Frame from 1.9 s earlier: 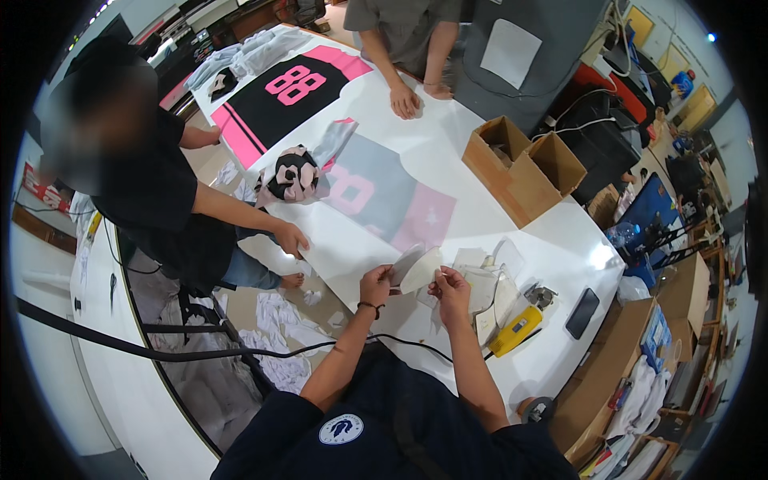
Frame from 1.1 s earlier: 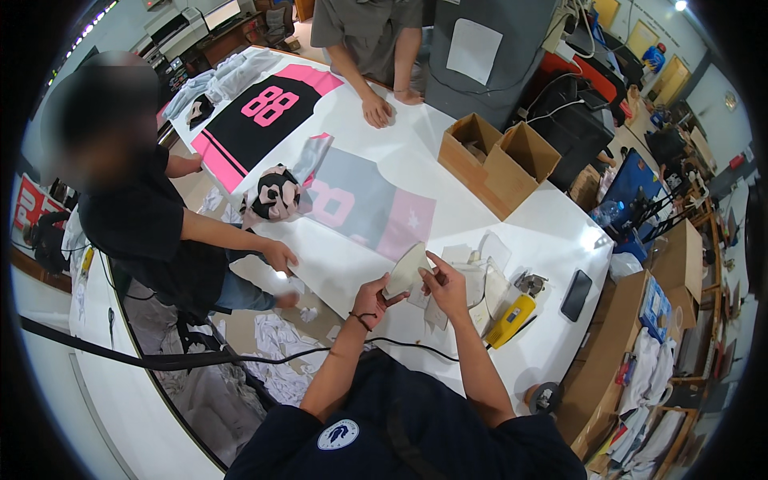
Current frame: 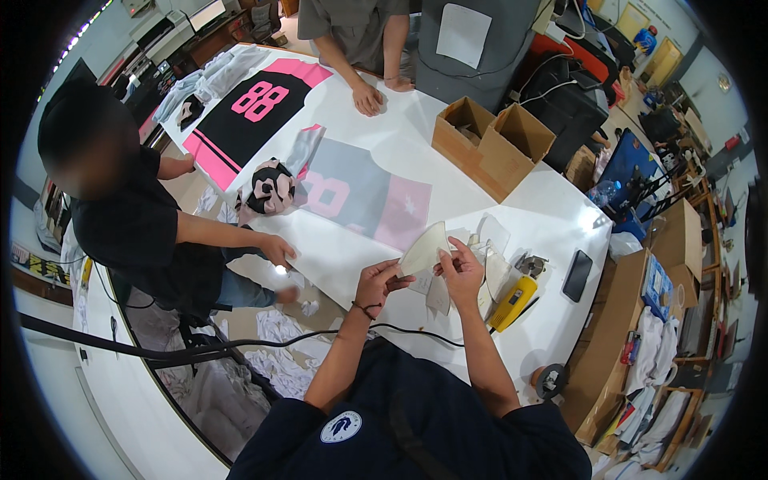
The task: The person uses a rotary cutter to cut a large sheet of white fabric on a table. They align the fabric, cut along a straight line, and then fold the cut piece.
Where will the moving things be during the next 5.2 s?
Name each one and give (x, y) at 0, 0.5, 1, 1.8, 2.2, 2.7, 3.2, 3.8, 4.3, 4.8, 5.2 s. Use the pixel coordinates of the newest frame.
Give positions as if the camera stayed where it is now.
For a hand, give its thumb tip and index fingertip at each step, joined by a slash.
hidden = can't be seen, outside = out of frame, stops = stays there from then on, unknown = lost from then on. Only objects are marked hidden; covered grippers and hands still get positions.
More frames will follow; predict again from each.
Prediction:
cream curved paper template: (424, 250) (435, 247) (439, 250) (439, 248) (442, 244) (448, 248) (449, 251) (448, 254) (442, 253) stops
left hand: (399, 266)/(406, 261) (407, 268)/(407, 257) (408, 267)/(406, 256) (423, 274)/(417, 251) (423, 271)/(415, 248) (427, 274)/(417, 250) (421, 271)/(419, 254) (418, 270)/(420, 261) (431, 278)/(425, 252) (427, 267)/(424, 252) (426, 267)/(424, 255)
right hand: (442, 254)/(447, 240) (451, 256)/(459, 242) (453, 261)/(462, 249) (457, 255)/(462, 242) (462, 250)/(464, 240) (466, 253)/(465, 252) (467, 257)/(470, 254) (466, 257)/(468, 252) (460, 259)/(464, 250) stops

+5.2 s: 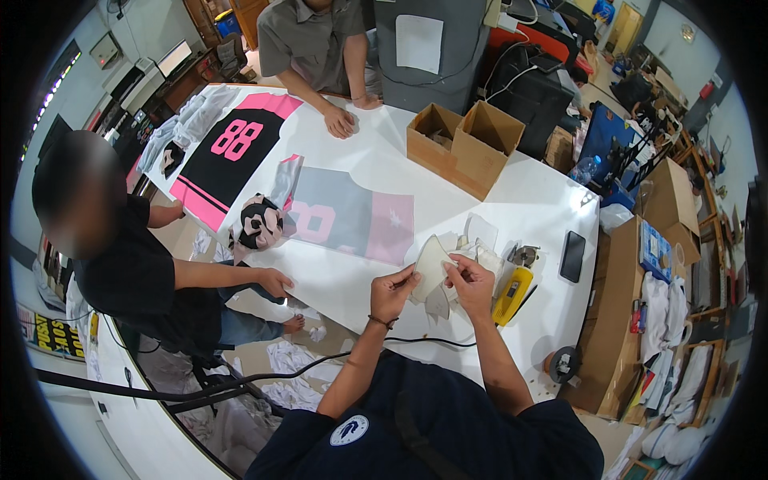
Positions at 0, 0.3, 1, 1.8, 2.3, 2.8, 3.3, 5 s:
cream curved paper template: (430, 265) (430, 267) (446, 261) (465, 270) (469, 272) (468, 273) (462, 269) (397, 251)
left hand: (418, 276)/(415, 264) (420, 277)/(416, 265) (425, 282)/(424, 276) (438, 276)/(440, 270) (441, 275)/(438, 264) (444, 277)/(442, 261) (435, 282)/(436, 268) (381, 264)/(377, 264)
right hand: (447, 267)/(449, 257) (449, 268)/(451, 259) (459, 268)/(468, 253) (468, 281)/(472, 277) (475, 287)/(481, 285) (473, 292)/(489, 288) (475, 283)/(489, 272) (409, 261)/(419, 245)

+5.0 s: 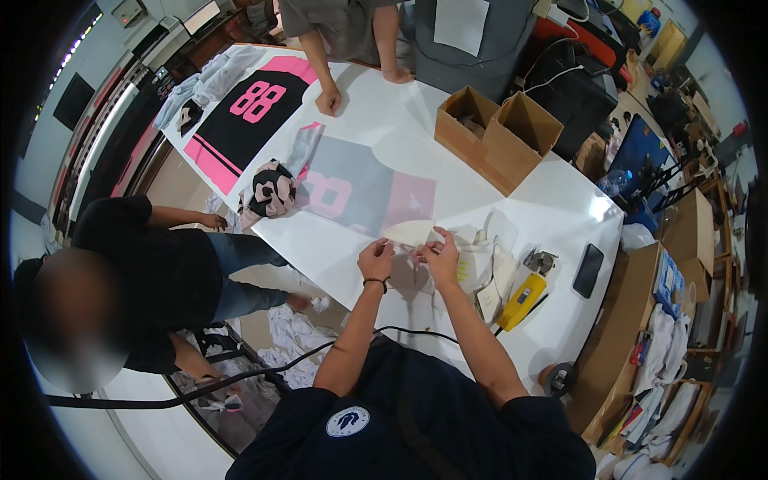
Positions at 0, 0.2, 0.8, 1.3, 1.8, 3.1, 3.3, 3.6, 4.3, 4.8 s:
cream curved paper template: (412, 232) (453, 213) (491, 77) (470, 117) stops
translucent curved plastic template: (402, 250) (400, 273) (403, 274) (411, 251) (407, 232) stops
left hand: (393, 245)/(389, 243) (397, 279)/(386, 257) (394, 278)/(386, 270) (397, 243)/(393, 238) (402, 244)/(401, 244) (403, 250)/(402, 250) (405, 250)/(403, 250) (406, 252)/(404, 250) stops
right hand: (423, 246)/(435, 230) (458, 222)/(473, 212) (502, 93)/(509, 85) (426, 237)/(426, 235) (431, 225)/(431, 224) (421, 238)/(421, 223) (420, 236)/(421, 222) (421, 236)/(421, 221) (416, 241)/(420, 222) (415, 244)/(419, 222)

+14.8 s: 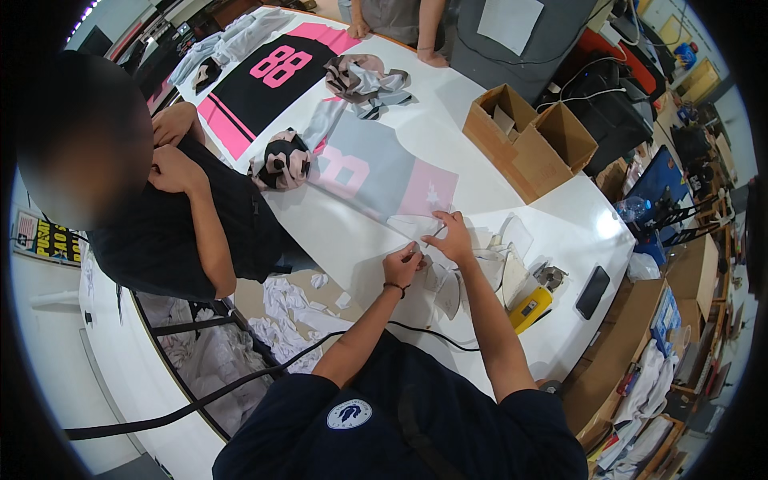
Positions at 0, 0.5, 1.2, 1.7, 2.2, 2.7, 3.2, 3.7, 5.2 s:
black pen: (540, 317) (540, 317) (540, 317) (540, 317) (542, 323) (578, 321) (478, 211) (431, 198) (462, 203)
left hand: (420, 253)/(415, 242) (421, 254)/(415, 244) (418, 255)/(414, 243) (423, 245)/(421, 235) (432, 245)/(424, 231) (436, 246)/(433, 227) (435, 250)/(435, 228) stops
right hand: (424, 239)/(435, 216) (425, 239)/(435, 218) (425, 240)/(433, 217) (431, 236)/(435, 218) (540, 322)/(551, 322) (579, 320)/(585, 307) (460, 209)/(458, 209) (416, 208)/(417, 206) (448, 213)/(450, 211)

